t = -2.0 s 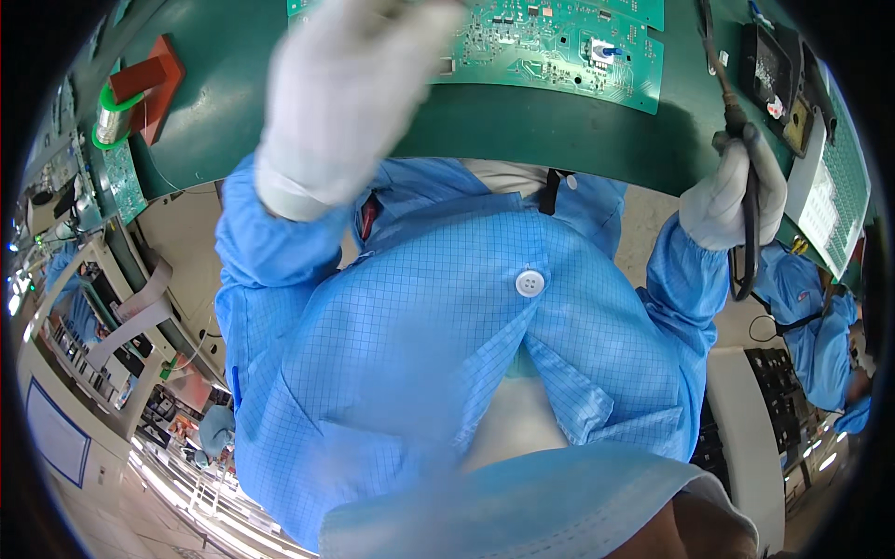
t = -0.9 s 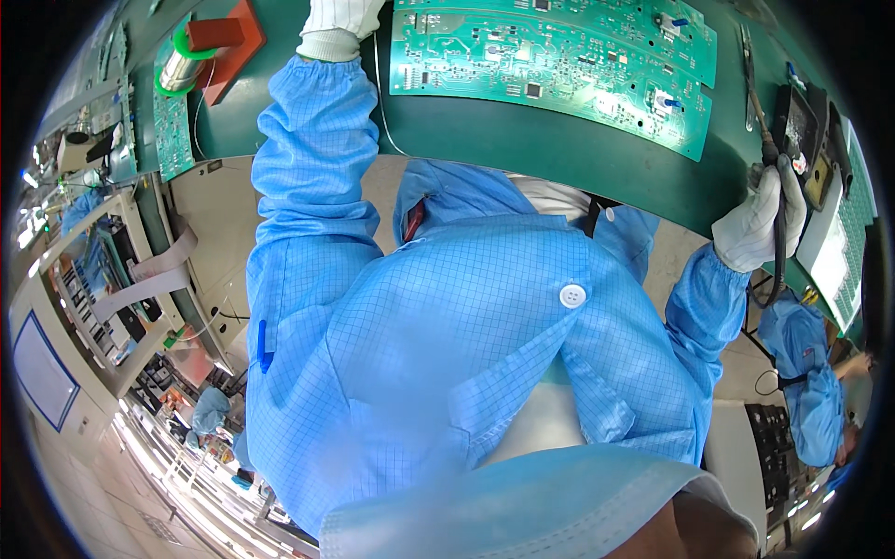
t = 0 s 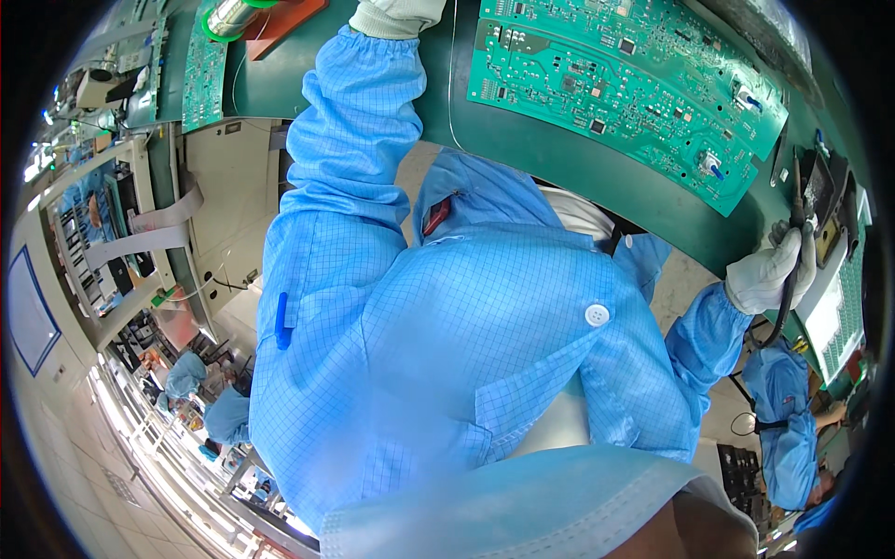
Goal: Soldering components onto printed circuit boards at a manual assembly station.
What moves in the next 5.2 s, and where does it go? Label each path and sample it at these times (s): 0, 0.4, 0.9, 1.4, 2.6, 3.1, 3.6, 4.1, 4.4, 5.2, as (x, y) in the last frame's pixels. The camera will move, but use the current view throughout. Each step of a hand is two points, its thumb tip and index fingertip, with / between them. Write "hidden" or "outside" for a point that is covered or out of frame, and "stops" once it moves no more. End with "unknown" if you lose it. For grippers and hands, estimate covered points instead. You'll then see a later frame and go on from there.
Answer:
soldering iron: (799, 221) (798, 219) (796, 218) (842, 275) (847, 218) stops
green double circuit board panel: (632, 84) (632, 84) (632, 84) (651, 83) (646, 137) (638, 136) (635, 145) (654, 174) (763, 200) hidden
solder wire: (450, 84) (450, 83) (447, 75) (439, 104) hidden (506, 5) (503, 10) outside outside outside
left hand: outside outside outside outside (477, 123)/(420, 137) (508, 50)/(489, 14) (505, 57)/(491, 18) (524, 72)/(496, 41) (492, 45)/outside unknown
right hand: (795, 234)/(802, 227) (795, 232)/(802, 227) (793, 231)/(801, 225) (846, 304)/(845, 292) (751, 181)/(762, 166) (746, 185)/(756, 165) (739, 187)/(755, 170) (749, 207)/(768, 181) unknown

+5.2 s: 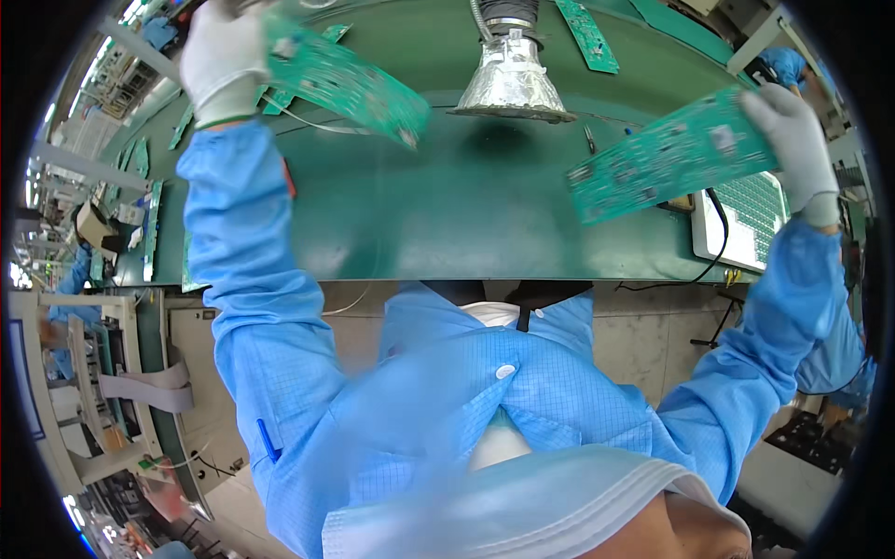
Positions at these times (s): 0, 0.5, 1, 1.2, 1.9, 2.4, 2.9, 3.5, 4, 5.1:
green double circuit board panel: (678, 154) (656, 56) (639, 74) (639, 74) (639, 74) (639, 74) (639, 74) hidden hidden hidden
green double circuit board panel: (189, 263) (189, 263) (209, 222) (204, 217) (157, 249) (123, 307) (359, 253) (434, 228) stops
green circuit board: (343, 81) (380, 51) stops
solder wire: (315, 124) (387, 132) hidden hidden hidden (226, 383) (316, 345) (267, 264) (307, 263) (498, 196)
left hand: (267, 7)/(245, 12) (344, 100)/(347, 92) (211, 295)/(193, 267) (221, 261)/(210, 257) (145, 321)/(139, 320) (132, 372)/(132, 364) (250, 318)/(240, 316) (169, 360)/(169, 356) (426, 272)/(422, 260) (500, 234)/(479, 206)
right hand: (739, 96)/(739, 102) (661, 83)/(673, 93) (731, 87)/(732, 88) (780, 149)/(780, 164) (737, 210)/(742, 211) (739, 193)/(741, 196) (746, 202)/(745, 206) (746, 212)/(743, 220) (774, 211)/(767, 208) (523, 193)/(510, 179)

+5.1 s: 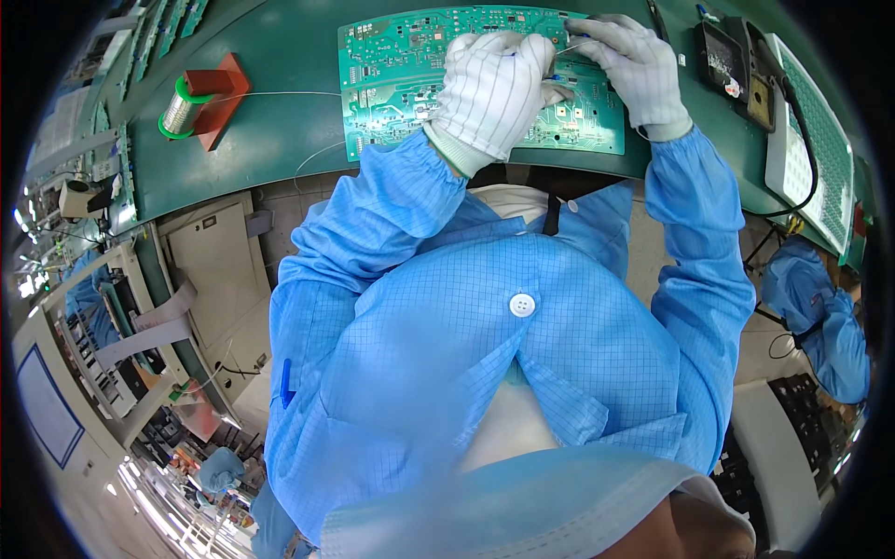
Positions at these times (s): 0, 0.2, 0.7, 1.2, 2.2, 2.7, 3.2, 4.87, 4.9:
soldering iron: (776, 70) (776, 70) (776, 70) hidden hidden hidden hidden (791, 107) (796, 115)
solder wire: (562, 52) (554, 45) (590, 79) (597, 104) (448, 189) (515, 216) (500, 169) (550, 11) (548, 9)
left hand: (563, 95)/(538, 61) (562, 93)/(537, 63) (556, 111)/(557, 92) (561, 126)/(568, 110) (400, 259)/(393, 250) (374, 278)/(372, 268) (381, 242)/(391, 242) outside outside
right hand: (589, 52)/(572, 35) (578, 62)/(573, 52) (558, 46)/(567, 32) (555, 43)/(568, 32) (582, 105)/(570, 74) unknown

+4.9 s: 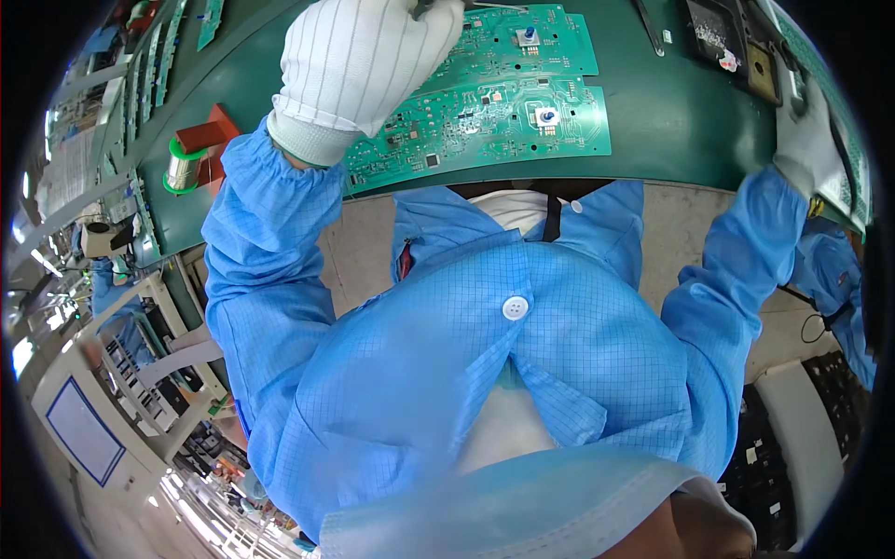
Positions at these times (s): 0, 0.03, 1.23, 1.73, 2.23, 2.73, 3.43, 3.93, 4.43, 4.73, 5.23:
soldering iron: (794, 67) (801, 76) (627, 113) (628, 113) (625, 113) (635, 116) (556, 132) (549, 131) (549, 131) (538, 138) (543, 136)
solder wire: (492, 6) (490, 4) hidden hidden hidden hidden (499, 41) stops
left hand: (443, 6)/(433, 0) (443, 4)/outside outside (535, 0)/outside (512, 29)/(508, 17) (514, 32)/(485, 16) (464, 34)/(450, 34) (468, 38)/(457, 33) (473, 45)/(467, 37) (490, 22)/(477, 24) (545, 26)/(479, 14)
right hand: (797, 89)/(803, 72) (804, 102)/(809, 86) (585, 103)/(607, 86) (587, 102)/(609, 86) (588, 104)/(608, 84) (601, 110)/(619, 96) (531, 112)/(533, 91) (521, 111)/(524, 88) (520, 105)/(524, 85) (524, 106)/(522, 91) (532, 112)/(524, 95)

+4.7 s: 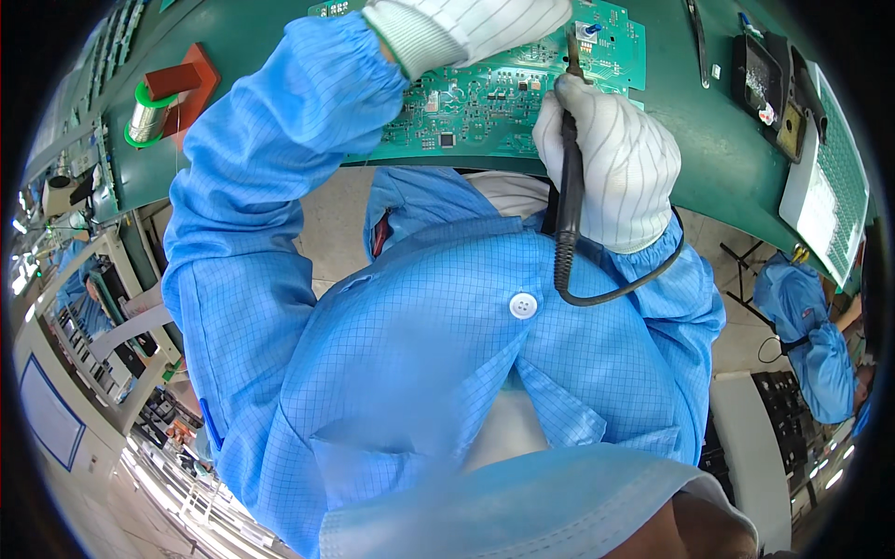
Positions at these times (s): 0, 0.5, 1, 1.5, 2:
soldering iron: (571, 137) (577, 137) (694, 129) stops
solder wire: (556, 25) (560, 21) (563, 17) (557, 39) (571, 50)
left hand: (546, 0)/outside (599, 21)/outside (538, 21)/(520, 12) (530, 36)/(512, 27) (528, 38)/(519, 26)
right hand: (561, 99)/(569, 85) (568, 107)/(571, 90) (666, 126)/(688, 115) (673, 121)/(691, 108) (681, 131)/(682, 112)

